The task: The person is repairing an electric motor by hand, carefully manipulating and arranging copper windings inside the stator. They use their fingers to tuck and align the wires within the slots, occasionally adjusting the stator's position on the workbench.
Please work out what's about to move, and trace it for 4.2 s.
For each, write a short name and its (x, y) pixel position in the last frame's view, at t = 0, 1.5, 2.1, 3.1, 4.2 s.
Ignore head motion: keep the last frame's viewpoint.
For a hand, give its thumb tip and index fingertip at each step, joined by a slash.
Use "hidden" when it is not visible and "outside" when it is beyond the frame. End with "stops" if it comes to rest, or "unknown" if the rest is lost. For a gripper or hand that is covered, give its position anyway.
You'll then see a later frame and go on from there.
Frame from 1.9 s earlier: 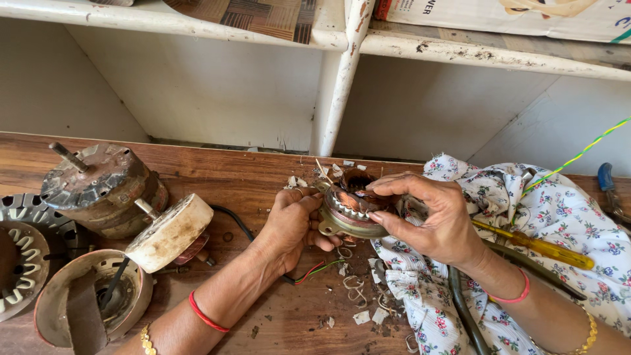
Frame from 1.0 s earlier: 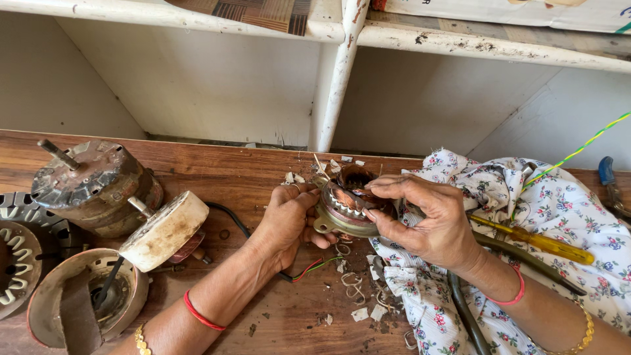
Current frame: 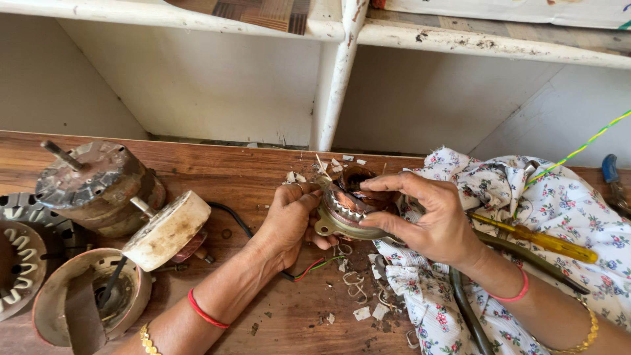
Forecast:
left hand: (316, 192)/(335, 197) (336, 213)/(334, 186) (339, 214)/(334, 187) (340, 220)/(333, 186) (338, 222)/(333, 197)
right hand: (369, 220)/(371, 188) (387, 213)/(368, 213) (385, 205)/(383, 203) (367, 223)/(356, 210) (367, 218)/(362, 209)

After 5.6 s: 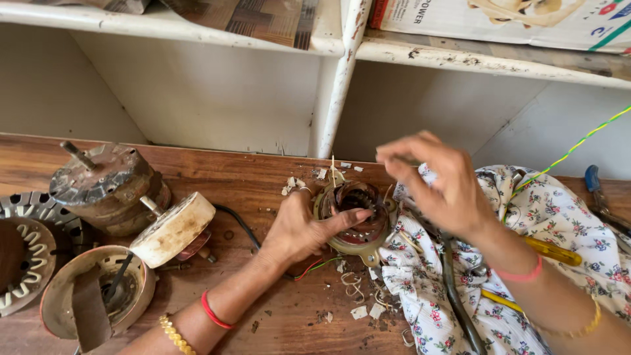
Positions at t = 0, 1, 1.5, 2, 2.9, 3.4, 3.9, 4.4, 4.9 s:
copper-wound stator in olive-green housing: (353, 217) (349, 213) (353, 207) (359, 214) (363, 210) (361, 201) (361, 196) (354, 204) (358, 198)
left hand: (360, 218)/(334, 203) (363, 224)/(336, 198) (351, 207)/(333, 191) (329, 199)/(340, 192) (326, 189)/(346, 181) (326, 184)/(343, 171) (326, 184)/(339, 167) (326, 185)/(339, 185) (325, 182)/(339, 184)
right hand: (390, 165)/(385, 154) (333, 183)/(341, 176) (354, 165)/(343, 165) (364, 179)/(365, 184) (380, 179)/(380, 180) (372, 168)/(376, 165) (372, 165)/(381, 165) (367, 175)/(370, 174) (351, 277)/(350, 228)

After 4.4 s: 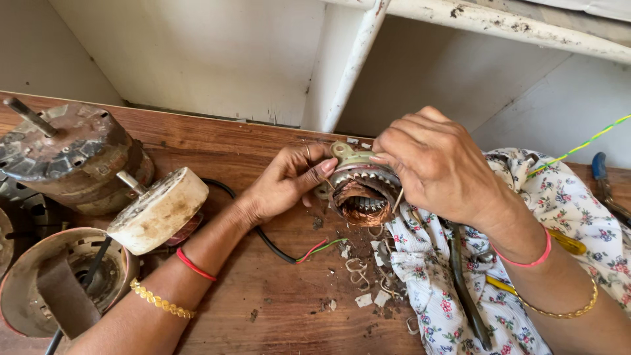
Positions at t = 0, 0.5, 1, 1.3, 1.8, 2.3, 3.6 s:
right hand: (385, 156)/(391, 155) (357, 266)/(358, 213) (358, 237)/(353, 204) (361, 233)/(361, 207) (352, 223)/(354, 212) stops

